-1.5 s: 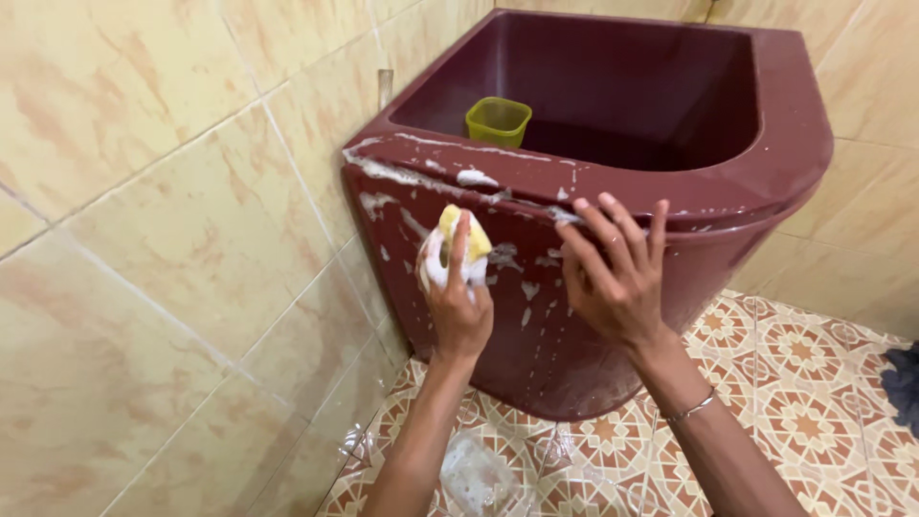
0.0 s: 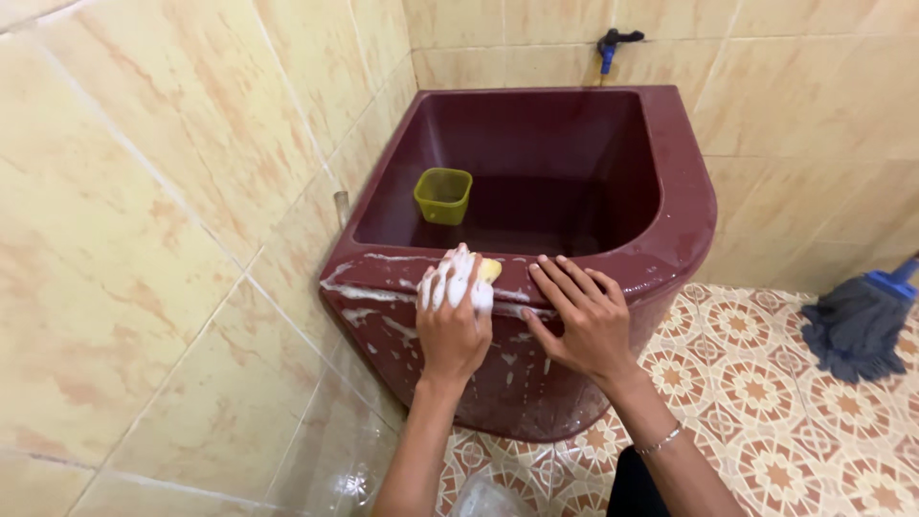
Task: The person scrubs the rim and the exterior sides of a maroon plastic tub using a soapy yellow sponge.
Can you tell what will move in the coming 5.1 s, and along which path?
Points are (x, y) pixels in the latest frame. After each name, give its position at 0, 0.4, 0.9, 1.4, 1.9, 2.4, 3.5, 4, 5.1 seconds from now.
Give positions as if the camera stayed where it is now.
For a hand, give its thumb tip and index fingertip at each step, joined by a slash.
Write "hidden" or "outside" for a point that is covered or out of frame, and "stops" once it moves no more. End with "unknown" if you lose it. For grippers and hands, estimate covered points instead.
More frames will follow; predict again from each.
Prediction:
soapy yellow sponge: (471, 276) (467, 276) (475, 281) (496, 284) (467, 273) (499, 266) (531, 268) (536, 279) (554, 267)
left hand: (482, 288)/(474, 255) (475, 293)/(478, 250) (480, 292)/(477, 265) (505, 296)/(503, 265) (476, 286)/(464, 253) (511, 268)/(494, 242) (543, 279)/(530, 253) (548, 284)/(539, 263) (564, 273)/(560, 257)
right hand: (526, 307)/(534, 265) (527, 306)/(538, 262) (531, 317)/(540, 275) (568, 289)/(559, 268) (574, 294)/(567, 270) (574, 311)/(586, 269) (593, 314)/(603, 272) (615, 310)/(605, 271) (613, 307)/(605, 269)

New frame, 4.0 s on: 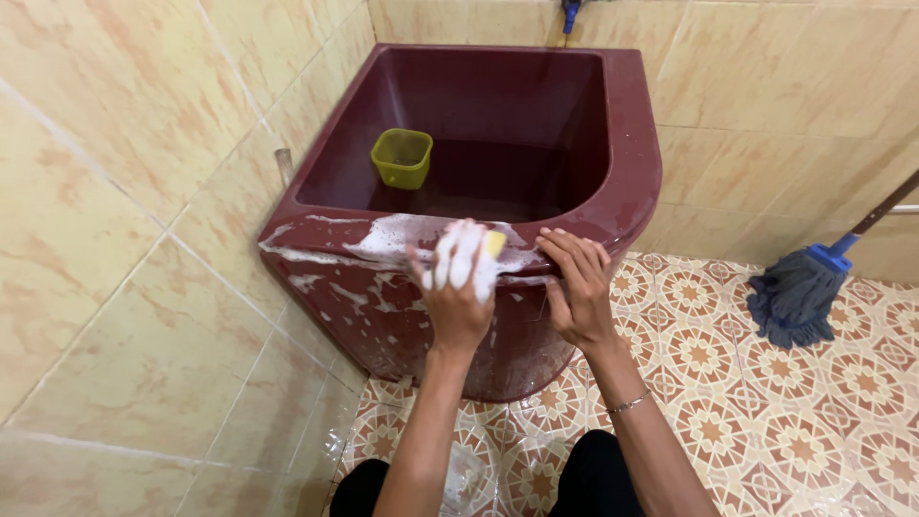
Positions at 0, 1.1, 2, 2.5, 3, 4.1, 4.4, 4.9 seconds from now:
soapy yellow sponge: (478, 247) (497, 235) (418, 238) (459, 254) (337, 232) (360, 219) (288, 215) (271, 215)
left hand: (490, 252)/(482, 231) (505, 242)/(503, 225) (427, 247)/(420, 225) (471, 255)/(455, 229) (341, 239)/(336, 216) (363, 219)/(371, 208) (294, 218)/(296, 206) (276, 216)/(282, 206)
right hand: (551, 277)/(543, 240) (549, 275)/(542, 238) (539, 270)/(537, 235) (531, 271)/(526, 233) (472, 252)/(464, 234) stops

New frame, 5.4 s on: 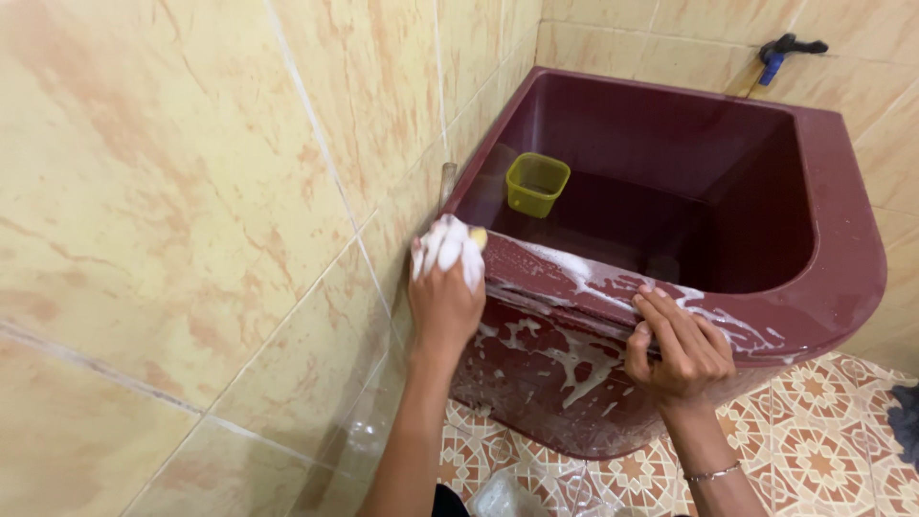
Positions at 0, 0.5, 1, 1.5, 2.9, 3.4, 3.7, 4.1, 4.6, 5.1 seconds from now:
soapy yellow sponge: (461, 241) (467, 246) (474, 243) (502, 262) (465, 292) (471, 288) (439, 271) (474, 286) (517, 301) (567, 320)
left hand: (470, 245)/(462, 225) (476, 256)/(473, 238) (483, 251)/(484, 233) (505, 261)/(513, 254) (473, 300)/(444, 277) (476, 288)/(451, 270) (462, 289)/(441, 277) (485, 290)/(461, 274) (522, 311)/(504, 290) (571, 330)/(562, 308)

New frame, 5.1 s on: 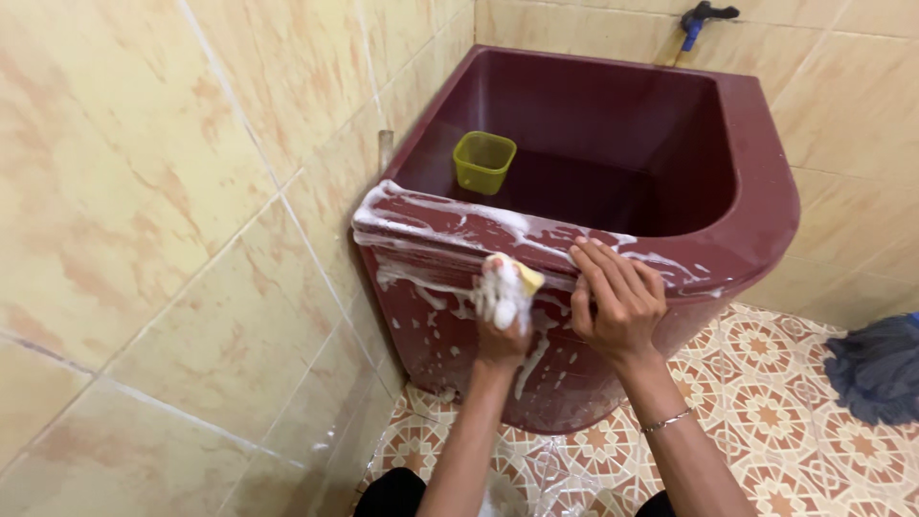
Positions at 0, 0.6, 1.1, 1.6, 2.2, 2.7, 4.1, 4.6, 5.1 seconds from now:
soapy yellow sponge: (515, 279) (547, 289) (572, 300) (557, 306) (494, 289) (533, 302) (493, 292) (487, 293) (480, 300)
left hand: (520, 289)/(508, 266) (551, 290)/(546, 277) (576, 307)/(563, 291) (571, 313)/(558, 293) (510, 297)/(482, 279) (536, 309)/(514, 287) (502, 306)/(490, 279) (494, 305)/(482, 282) (494, 313)/(483, 298)
right hand: (587, 272)/(577, 251) (650, 301)/(669, 265) (664, 304)/(685, 265) (671, 299)/(686, 262) (681, 303)/(691, 265) (682, 299)/(691, 263) (678, 292)/(684, 258) (665, 299)/(674, 267) (655, 318)/(668, 285)

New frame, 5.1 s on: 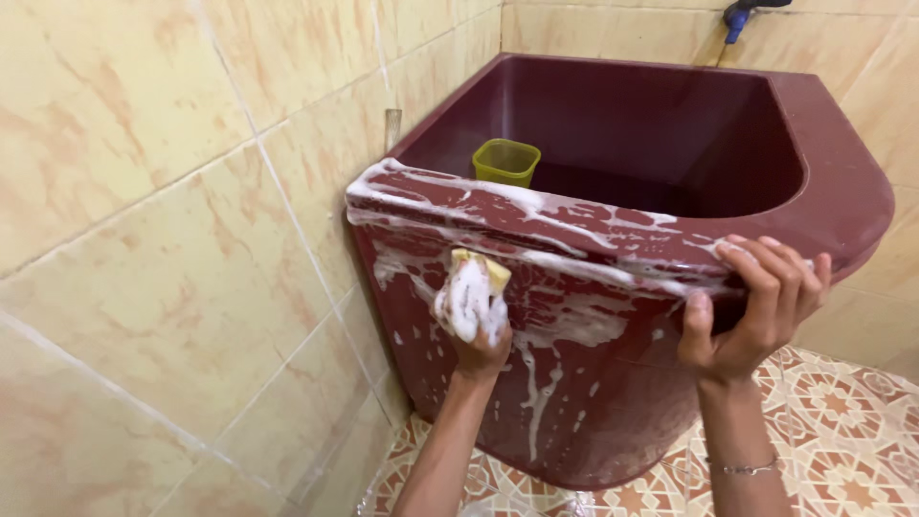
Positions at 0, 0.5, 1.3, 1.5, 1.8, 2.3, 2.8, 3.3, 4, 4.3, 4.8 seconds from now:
soapy yellow sponge: (478, 274) (500, 285) (424, 247) (411, 243) (423, 232) (378, 232) (369, 228) (366, 233) (428, 285) (460, 296) (380, 264)
left hand: (494, 293)/(481, 271) (495, 300)/(492, 284) (436, 274)/(429, 252) (432, 275)/(421, 250) (435, 267)/(433, 245) (402, 269)/(376, 242) (399, 269)/(372, 242) (392, 271)/(366, 242) (441, 304)/(437, 281) (458, 311)/(461, 300) (401, 287)/(378, 265)
right hand: (700, 290)/(719, 251) (606, 311)/(640, 269) (621, 314)/(633, 279) (624, 316)/(626, 282) (629, 316)/(612, 285) (623, 315)/(610, 283) stops

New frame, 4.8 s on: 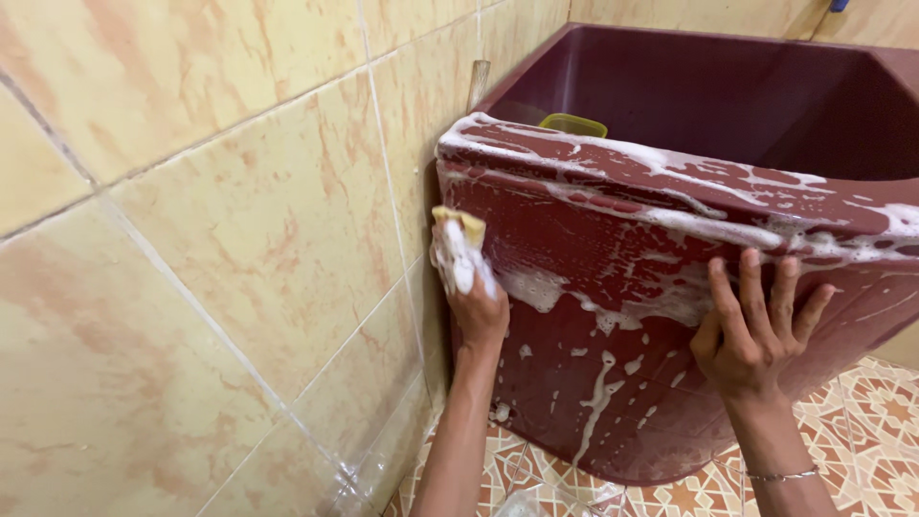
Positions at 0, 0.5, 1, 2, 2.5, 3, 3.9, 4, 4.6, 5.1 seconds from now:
soapy yellow sponge: (458, 231) (451, 202) (457, 260) (516, 175) (509, 162) (627, 195) (589, 291) (582, 305) (588, 298) (482, 252)
left hand: (478, 258)/(457, 232) (477, 245)/(452, 211) (474, 283)/(447, 255) (507, 218)/(507, 182) (521, 209)/(505, 171) (606, 234)/(622, 206) (585, 304)/(591, 292) (579, 325)/(586, 307) (585, 312)/(591, 296) (499, 277)/(483, 251)
right hand: (725, 297)/(713, 264) (727, 298)/(712, 263) (722, 297)/(709, 265) (727, 301)/(709, 264) (728, 299)/(713, 264) (725, 296)/(735, 260) (728, 293)/(748, 255) (728, 293)/(749, 255) (731, 295)/(754, 252) (734, 298)/(758, 252)

